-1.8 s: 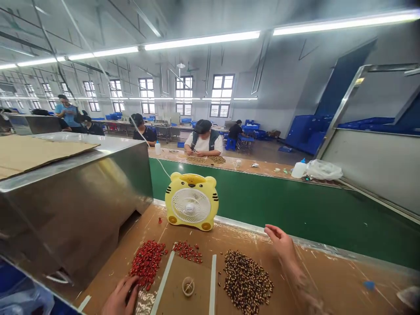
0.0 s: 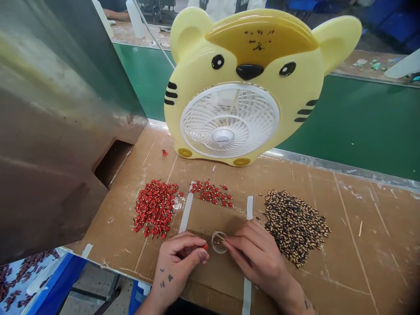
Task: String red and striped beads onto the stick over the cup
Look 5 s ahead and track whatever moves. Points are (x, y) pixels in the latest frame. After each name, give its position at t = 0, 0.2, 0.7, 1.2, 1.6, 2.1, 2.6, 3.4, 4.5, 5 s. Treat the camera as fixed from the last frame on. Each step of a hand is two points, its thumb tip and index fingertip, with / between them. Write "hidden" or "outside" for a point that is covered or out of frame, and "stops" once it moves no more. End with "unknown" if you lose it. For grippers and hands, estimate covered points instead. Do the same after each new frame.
thin wooden stick: (221, 238) (221, 237) (232, 247) (225, 249) (225, 249) (231, 244) (221, 239) stops
red bead: (205, 248) (207, 244) (211, 245) (212, 247) (212, 247) (211, 246) (207, 245) (208, 248) (231, 277) (228, 287)
left hand: (205, 250)/(207, 247) (206, 247)/(212, 244) (209, 248)/(213, 246) (208, 250)/(215, 248) (209, 249)/(215, 247) (208, 250)/(213, 248) (205, 248)/(206, 244) (205, 251)/(206, 245) (226, 283)/(234, 281) (226, 294)/(230, 288)
right hand: (229, 244)/(229, 245) (229, 244)/(229, 245) (247, 249)/(247, 255) (239, 251)/(236, 255) (238, 251)/(237, 255) (243, 244)/(243, 247) (275, 222)/(270, 218) (259, 260)/(255, 264) (242, 288)/(234, 290) (240, 293)/(237, 298)

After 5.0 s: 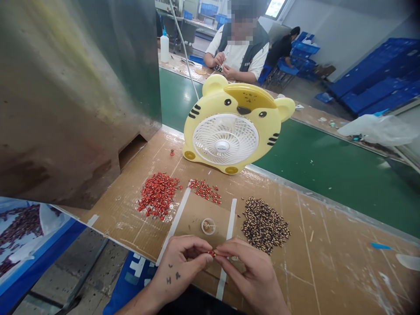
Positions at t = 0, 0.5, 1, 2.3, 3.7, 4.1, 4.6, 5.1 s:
red bead: (213, 253) (200, 227) hidden hidden hidden hidden hidden hidden
left hand: (211, 259)/(213, 258) (198, 229)/(200, 229) (190, 188)/(194, 191) (187, 198)/(191, 199) (202, 228)/(205, 227) stops
right hand: (222, 255)/(219, 254) (238, 245)/(236, 237) (234, 229)/(232, 227) (223, 230)/(221, 228) (226, 229)/(224, 228) (224, 230)/(222, 228) (223, 229)/(220, 229) (218, 238)/(215, 236)

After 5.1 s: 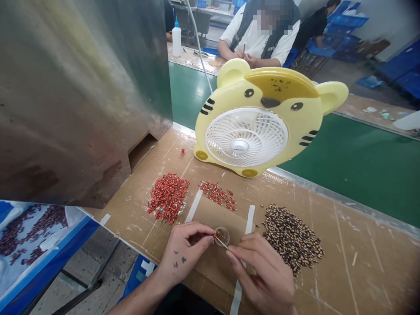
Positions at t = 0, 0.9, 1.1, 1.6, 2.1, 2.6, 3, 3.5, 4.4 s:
thin wooden stick: (222, 243) (220, 235) stops
red bead: (215, 235) (203, 245) (205, 247) (209, 247) (212, 251) (211, 252) (212, 251) (212, 254) (203, 216)
black and gold striped bead: hidden hidden hidden hidden (221, 253) (213, 252) (214, 252) (214, 255) hidden
left hand: (213, 239)/(216, 239) (203, 243)/(200, 241) (207, 247)/(204, 244) (206, 248)/(206, 245) (212, 254)/(211, 251) (211, 253)/(211, 250) (212, 254)/(213, 251) (212, 256)/(214, 254) (201, 218)/(202, 216)
right hand: (232, 253)/(230, 253) (268, 235)/(261, 233) (264, 230)/(258, 228) (261, 234)/(262, 237) (228, 259)/(226, 261) (219, 256)/(212, 256) (220, 257)/(215, 257) (220, 259)/(213, 261) (252, 242)/(251, 236)

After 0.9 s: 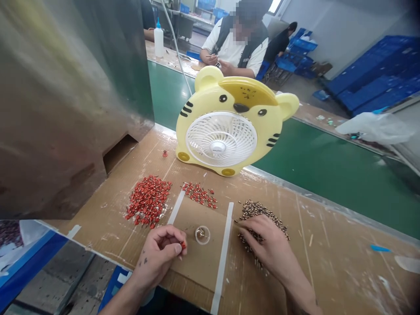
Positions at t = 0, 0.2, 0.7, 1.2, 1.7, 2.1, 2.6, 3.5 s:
red bead: (183, 246) (186, 248) (190, 247) (193, 250) (192, 252) (193, 251) (193, 254) (185, 217)
left hand: (184, 244)/(181, 242) (188, 247)/(185, 245) (187, 248)/(188, 246) (193, 253)/(193, 250) (192, 253)/(193, 250) (192, 254)/(194, 250) (193, 256)/(195, 253) (182, 219)/(184, 218)
right hand: (244, 229)/(239, 228) (241, 225)/(236, 224) (238, 228)/(239, 231) (207, 256)/(205, 258) (200, 255)/(192, 255) (200, 255)/(195, 256) (201, 258)/(193, 260) (230, 237)/(228, 232)

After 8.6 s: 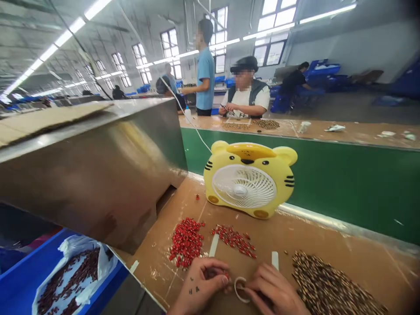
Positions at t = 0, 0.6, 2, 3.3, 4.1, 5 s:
thin wooden stick: hidden (247, 286) (243, 289) (244, 293) (242, 290) (239, 297)
left hand: (227, 279)/(227, 271) (230, 286)/(233, 284) (232, 288)/(234, 287) (227, 284)/(226, 281) (228, 289)/(230, 288) (228, 289)/(232, 288)

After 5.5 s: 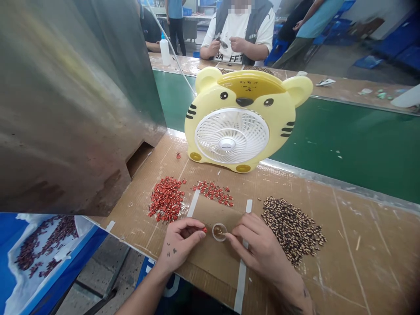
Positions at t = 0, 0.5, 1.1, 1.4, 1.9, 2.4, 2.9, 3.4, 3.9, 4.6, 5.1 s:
red bead: (205, 230) (203, 229) (205, 228) (205, 228) (215, 234) (215, 234) (215, 235) (223, 227) (234, 203) hidden hidden
black and gold striped bead: hidden hidden hidden hidden (218, 233) (217, 232) (216, 234) (225, 228) hidden hidden hidden
left hand: (203, 232)/(203, 230) (202, 231)/(201, 229) (203, 229)/(204, 228) (203, 230)/(205, 227) (213, 236)/(216, 235) (211, 236)/(218, 234) (210, 237)/(218, 236) (216, 235)/(220, 219) (184, 200)/(185, 204) (179, 188)/(183, 190) (181, 181)/(183, 184)
right hand: (231, 234)/(237, 239) (274, 209)/(269, 205) (262, 198)/(259, 203) (245, 220)/(241, 222) (221, 239)/(219, 238) (222, 240)/(216, 237) (221, 240)/(210, 234) (230, 230)/(225, 229) (238, 203)/(235, 205) (226, 225)/(220, 218) (224, 227)/(220, 227)

